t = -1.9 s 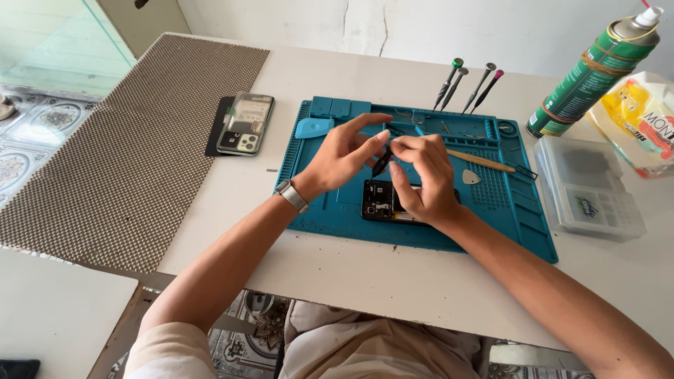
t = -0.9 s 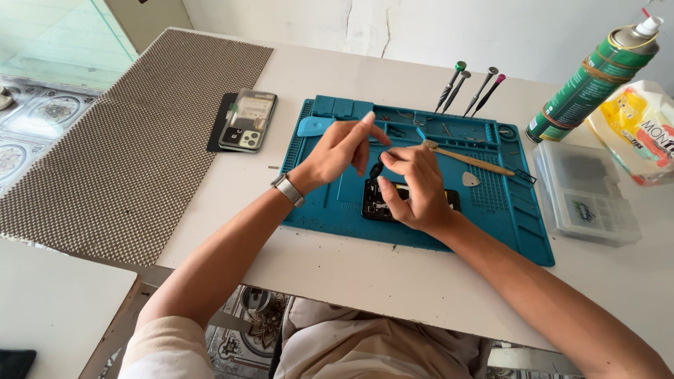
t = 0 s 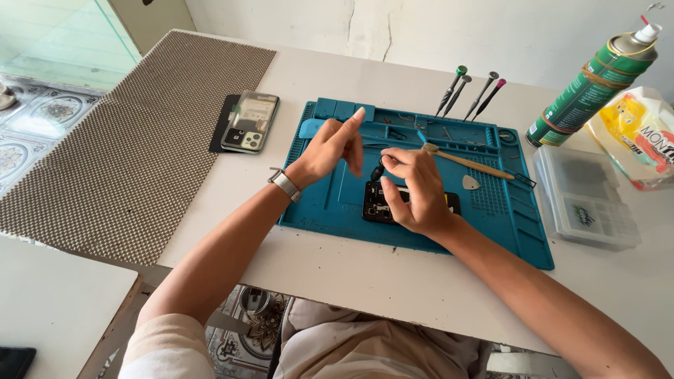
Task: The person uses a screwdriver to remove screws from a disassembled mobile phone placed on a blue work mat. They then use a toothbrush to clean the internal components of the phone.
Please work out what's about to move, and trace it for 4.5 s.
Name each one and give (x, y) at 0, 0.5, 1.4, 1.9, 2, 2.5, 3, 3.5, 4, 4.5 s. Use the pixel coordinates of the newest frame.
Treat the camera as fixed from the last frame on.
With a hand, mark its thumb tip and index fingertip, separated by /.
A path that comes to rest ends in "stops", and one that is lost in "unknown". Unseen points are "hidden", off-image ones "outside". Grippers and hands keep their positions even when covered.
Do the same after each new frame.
black precision screwdriver: (379, 169) (382, 168) (418, 140) (442, 132) (441, 133) (410, 155) (402, 159) (393, 163) (388, 170) (390, 171)
left hand: (359, 111)/(358, 162) (371, 123)/(354, 163) (387, 170)/(386, 162) (398, 162)/(400, 161) (399, 153)/(403, 150) (388, 149)/(389, 158) (391, 152)/(391, 162) (380, 133)/(400, 144) (377, 129)/(393, 153) (386, 139)/(399, 156)
right hand: (384, 178)/(386, 168) (387, 174)/(390, 163) (412, 142)/(438, 122) (438, 130)/(470, 114) (436, 133)/(467, 115) (402, 159)/(421, 135) (395, 161)/(413, 138) (392, 164)/(402, 148) (388, 171)/(392, 160) (394, 170)/(397, 162)

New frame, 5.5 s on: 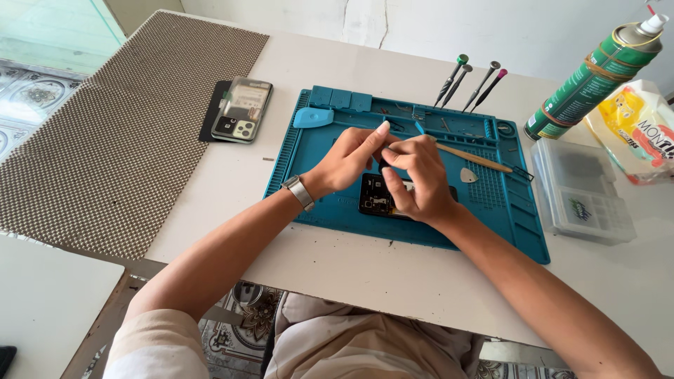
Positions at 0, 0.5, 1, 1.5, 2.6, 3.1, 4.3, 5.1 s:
black precision screwdriver: (383, 165) (392, 158) (384, 164) (392, 157) (394, 156) (396, 155) (414, 142) (404, 146)
left hand: (385, 126)/(400, 153) (384, 130)/(386, 163) (381, 124)/(395, 148) (382, 127)/(397, 143) (387, 124)/(405, 127) (390, 132)/(405, 118) (383, 162)/(383, 159) (387, 144)/(382, 156)
right hand: (384, 168)/(388, 162) (398, 154)/(402, 148) (383, 167)/(386, 158) (396, 156)/(400, 148) (401, 153)/(405, 147) (402, 149)/(408, 142) (412, 140)/(432, 120) (398, 148)/(410, 130)

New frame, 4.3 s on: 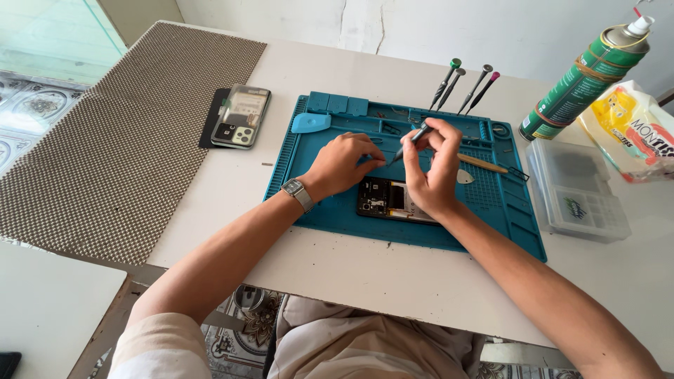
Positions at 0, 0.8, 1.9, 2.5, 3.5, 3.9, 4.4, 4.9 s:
black precision screwdriver: (409, 144) (399, 148) (403, 156) (396, 164) (390, 168) (399, 158) stops
left hand: (380, 165)/(380, 161) (383, 147)/(378, 158) (389, 149)/(405, 142) (389, 145)/(395, 162) (382, 132)/(374, 168) (376, 130)/(395, 146) (378, 134)/(391, 149) (379, 132)/(390, 159)
right hand: (407, 142)/(426, 122) (393, 151)/(405, 132) (417, 141)/(417, 149) (402, 156)/(406, 159) (392, 166)/(396, 163) (410, 147)/(413, 151) (401, 155)/(404, 157) (405, 153)/(409, 156)

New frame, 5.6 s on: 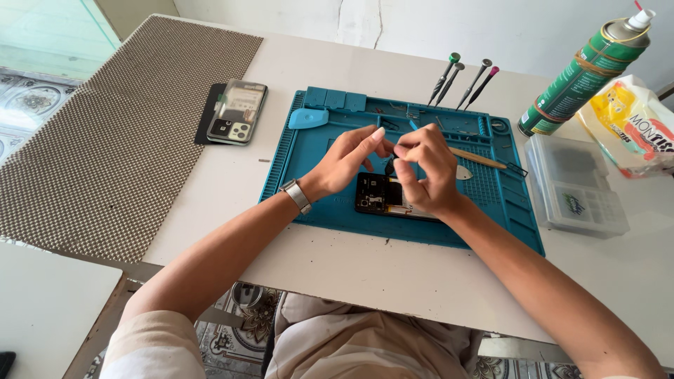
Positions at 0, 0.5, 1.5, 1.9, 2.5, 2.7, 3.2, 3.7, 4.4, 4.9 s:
black precision screwdriver: (391, 165) (405, 149) (399, 150) (396, 162) (395, 163) (395, 163) (397, 169) (407, 172) (391, 172) (393, 170)
left hand: (380, 132)/(386, 154) (377, 148)/(390, 143) (378, 157)/(379, 156) (379, 147)/(379, 153) (383, 152)/(377, 157) (382, 150)/(375, 158) (377, 122)/(414, 138) (387, 142)/(410, 141) (384, 129)/(397, 143) (379, 123)/(394, 140)
right hand: (395, 157)/(402, 160) (409, 139)/(422, 126) (401, 142)/(417, 129) (396, 152)/(406, 142) (393, 156)/(403, 146) (393, 158)/(402, 146) (404, 157)/(413, 169) (423, 166)/(430, 171) (405, 185)/(394, 159) (408, 181)/(397, 155)

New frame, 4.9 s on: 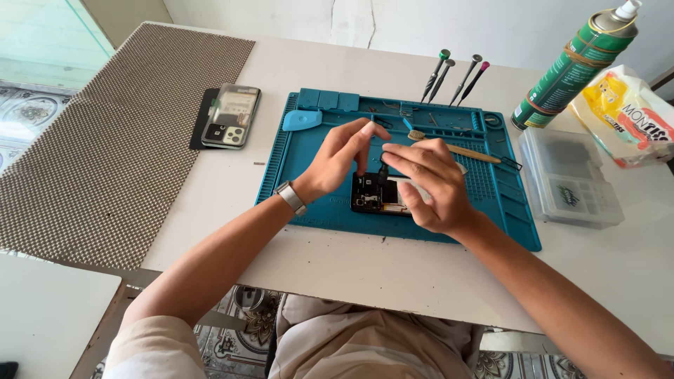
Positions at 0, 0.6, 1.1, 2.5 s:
right hand: (399, 183)/(387, 157) (374, 198)/(367, 178) (406, 159)/(417, 162) (393, 173)/(408, 176)

